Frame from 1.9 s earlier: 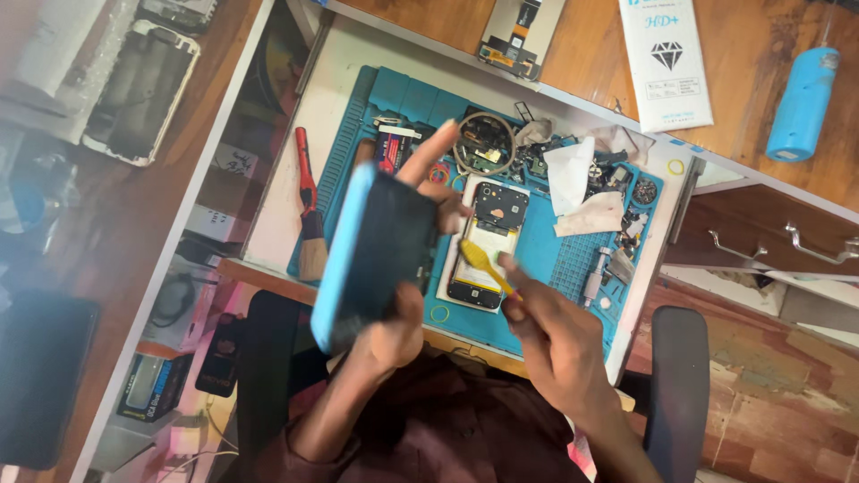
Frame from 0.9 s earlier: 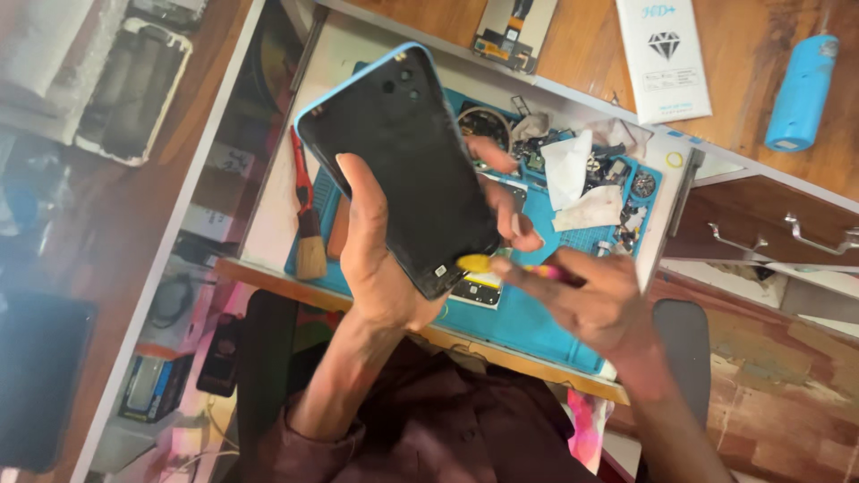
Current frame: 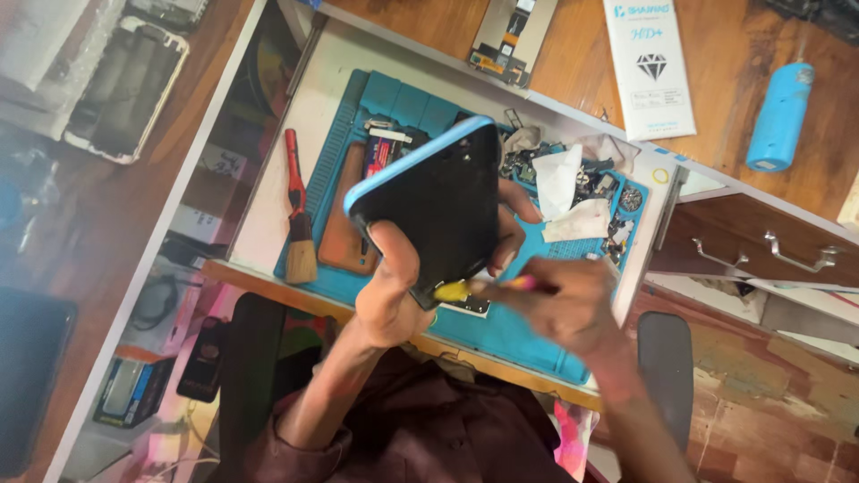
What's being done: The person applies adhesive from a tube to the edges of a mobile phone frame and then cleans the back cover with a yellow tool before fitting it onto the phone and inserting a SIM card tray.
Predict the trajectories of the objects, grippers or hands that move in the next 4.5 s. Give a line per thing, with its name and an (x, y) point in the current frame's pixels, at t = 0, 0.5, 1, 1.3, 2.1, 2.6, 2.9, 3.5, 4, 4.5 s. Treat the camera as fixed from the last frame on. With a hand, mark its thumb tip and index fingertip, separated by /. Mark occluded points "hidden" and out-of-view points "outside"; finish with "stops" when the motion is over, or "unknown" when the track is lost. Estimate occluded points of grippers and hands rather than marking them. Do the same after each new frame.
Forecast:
blue phone back cover: (432, 208) (423, 207) (431, 199) (356, 196) (404, 275) (422, 334) (428, 334) (451, 370) (427, 359) (416, 339)
yellow and pink toothbrush: (499, 286) (500, 287) (503, 289) (502, 288) (514, 289) (512, 276) (500, 291) (520, 274) (516, 278) (536, 274)
left hand: (363, 238)/(508, 210) (362, 249)/(502, 241) (377, 246)/(497, 201) (271, 236)/(447, 197) (387, 290)/(476, 198) (444, 275)/(454, 251) (452, 298)/(449, 273) (465, 348)/(450, 292) (393, 384)/(438, 299) (354, 339)/(427, 289)
right hand: (500, 285)/(473, 285) (503, 305)/(485, 299) (506, 295)/(479, 281) (500, 294)/(475, 269) (514, 294)/(490, 276) (515, 292)/(494, 247) (506, 317)/(484, 265) (521, 295)/(500, 247) (530, 297)/(497, 257) (536, 289)/(523, 254)

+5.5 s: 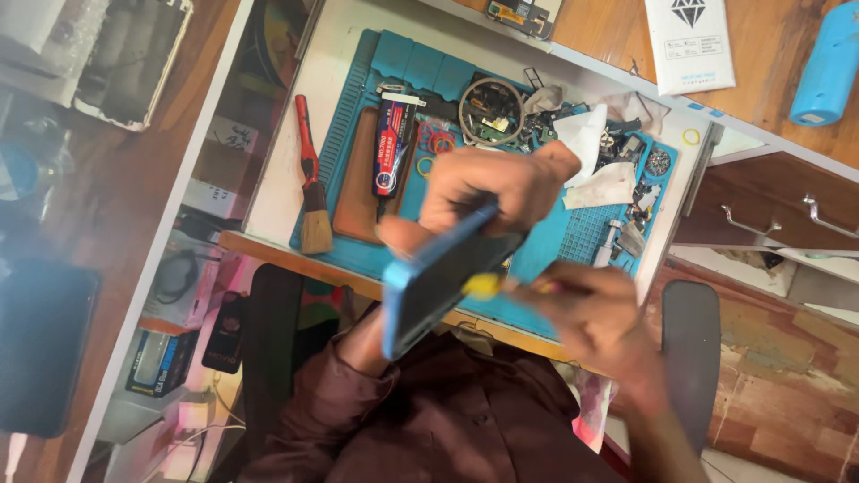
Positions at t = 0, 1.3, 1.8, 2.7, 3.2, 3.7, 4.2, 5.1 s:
blue phone back cover: (446, 275) (518, 173) (486, 145) (462, 166) (432, 137) (434, 125) (443, 160) (436, 194)
yellow and pink toothbrush: (529, 287) (582, 242) (518, 286) (551, 242) (537, 253) (504, 273) (498, 289) (547, 291)
left hand: (363, 237)/(480, 221) (466, 182)/(526, 149) (444, 190)/(501, 126) (415, 211)/(375, 101) (404, 205)/(359, 86) (372, 174)/(456, 76) (382, 213)/(403, 96) (362, 174)/(403, 94)
right hand: (536, 294)/(500, 283) (580, 249)/(584, 211) (522, 307)/(491, 277) (553, 261)/(542, 214) (547, 274)/(531, 227) (505, 298)/(484, 257) (501, 312)/(482, 261) (562, 311)/(528, 278)

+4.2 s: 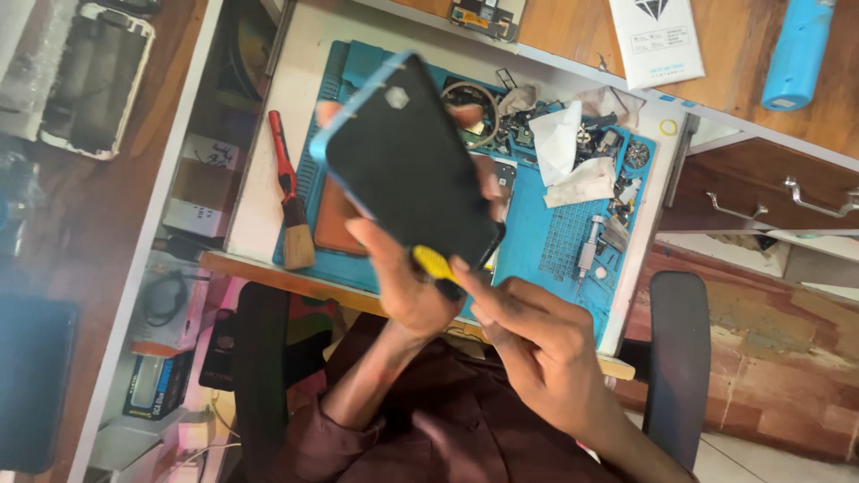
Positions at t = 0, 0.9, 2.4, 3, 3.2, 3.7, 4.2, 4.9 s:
blue phone back cover: (409, 172) (411, 204) (457, 250) (464, 215) (460, 216) (390, 268) (440, 213) (441, 213)
yellow and pink toothbrush: (481, 294) (531, 292) (541, 263) (564, 235) (540, 246) (520, 270) (505, 287) (502, 275)
left hand: (348, 229)/(367, 110) (331, 191)/(372, 107) (464, 258)/(464, 150) (492, 258)/(466, 142) (485, 260)/(455, 144) (374, 295)/(383, 210) (454, 238)/(480, 170) (463, 250)/(477, 180)
right hand: (485, 317)/(461, 268) (547, 311)/(510, 281) (566, 284)/(534, 263) (565, 257)/(548, 214) (555, 260)/(532, 221) (520, 288)/(493, 257) (503, 293)/(466, 273) (507, 289)/(482, 277)

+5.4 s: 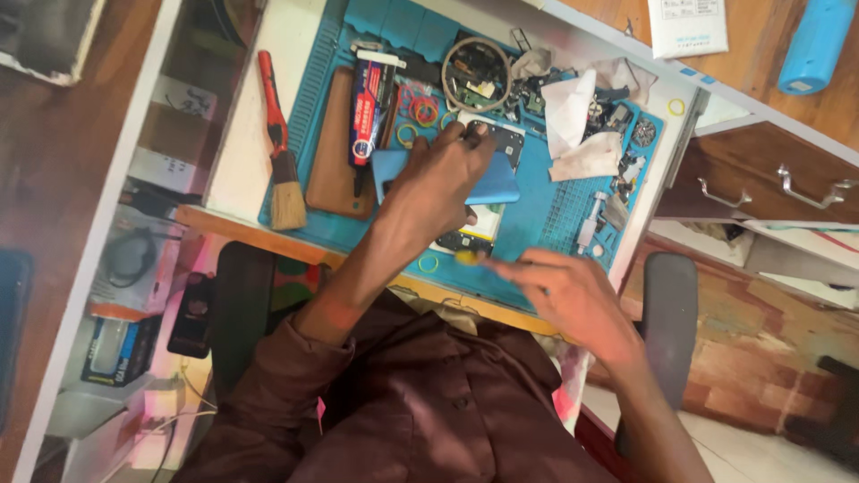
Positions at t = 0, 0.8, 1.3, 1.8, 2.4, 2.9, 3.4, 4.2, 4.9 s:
blue phone back cover: (446, 178) (450, 178) (450, 176) (459, 196) (486, 228) (496, 193) (487, 193) (486, 194) (501, 219)
yellow and pink toothbrush: (510, 267) (514, 251) (524, 271) (574, 192) (582, 188) stops
smartphone body: (483, 208) (483, 208) (483, 208) (483, 208) (483, 208) (483, 208) (483, 208) (495, 184) (532, 195)
white and orange packet: (470, 217) (470, 217) (470, 217) (470, 217) (470, 217) (470, 217) (470, 217) (465, 165) (516, 174)
left hand: (467, 218)/(486, 140) (465, 208)/(496, 135) (474, 220)/(494, 141) (462, 213)/(532, 167) (483, 242)/(549, 239) (454, 207)/(452, 175) (460, 220)/(452, 182) (477, 259)/(457, 165) (487, 193)/(482, 175)
right hand: (520, 278)/(487, 252) (519, 270)/(492, 239) (529, 283)/(505, 252) (556, 208)/(573, 168) (538, 268)/(529, 212) (499, 253)/(519, 204) (495, 253)/(512, 203) (514, 158)/(524, 141) (540, 215)/(520, 198)

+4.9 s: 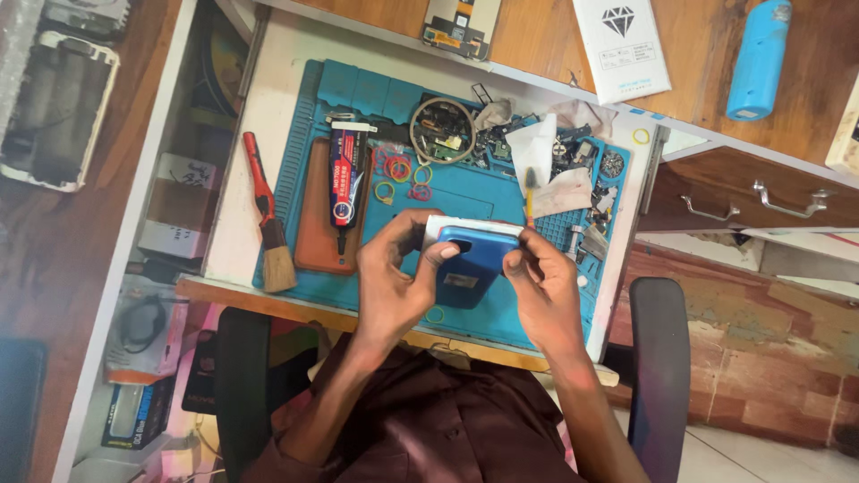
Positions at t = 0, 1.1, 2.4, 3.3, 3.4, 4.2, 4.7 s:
blue phone back cover: (470, 264) (487, 272) (448, 246) (426, 240) (427, 241) (421, 254) (436, 240)
smartphone body: (472, 255) (497, 290) (468, 261) (444, 262) (446, 264) (440, 339) hidden
white and orange packet: (470, 227) (495, 283) (477, 245) (446, 252) (448, 255) (421, 343) hidden
left hand: (452, 243)/(445, 226) (461, 268)/(458, 251) (423, 237)/(427, 218) (406, 238)/(388, 214) (409, 240)/(389, 215) (399, 239)/(409, 230) (430, 259)/(411, 219)
right hand: (505, 257)/(490, 239) (520, 276)/(500, 253) (483, 296)/(488, 266) (498, 289)/(498, 254) (500, 287)/(499, 256) (533, 257)/(489, 256) (528, 265)/(539, 238)

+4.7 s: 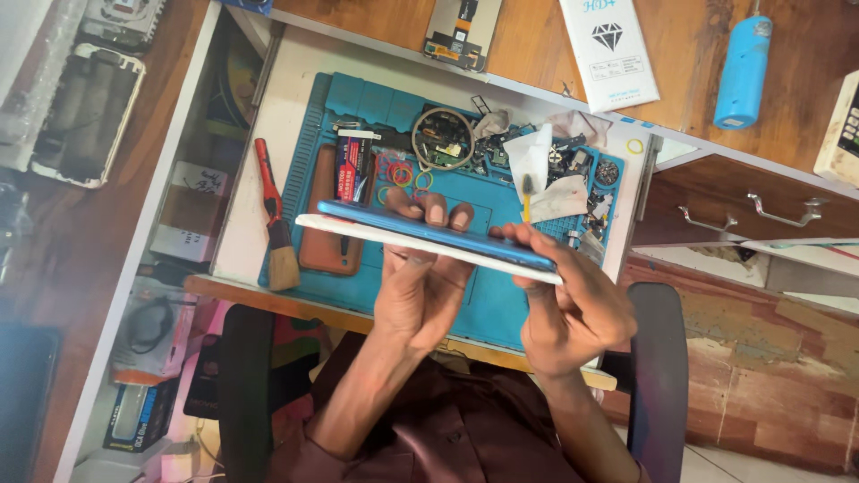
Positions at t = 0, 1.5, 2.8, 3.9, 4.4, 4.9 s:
blue phone back cover: (436, 235) (405, 264) (558, 292) (406, 277) (393, 255) (379, 230)
smartphone body: (434, 241) (406, 275) hidden (419, 274) (424, 249) (431, 222)
white and orange packet: (427, 248) (396, 297) (550, 317) (405, 245) (435, 234) (628, 192)
left hand: (430, 252)/(413, 216) (458, 262)/(423, 249) (510, 309)/(513, 281) (338, 184)/(412, 211) (377, 193)/(477, 192) (361, 220)/(459, 195)
right hand: (525, 260)/(535, 232) (470, 277)/(484, 238) (532, 303)/(540, 262) (431, 320)/(443, 251) (485, 296)/(491, 283) (680, 225)/(691, 227)

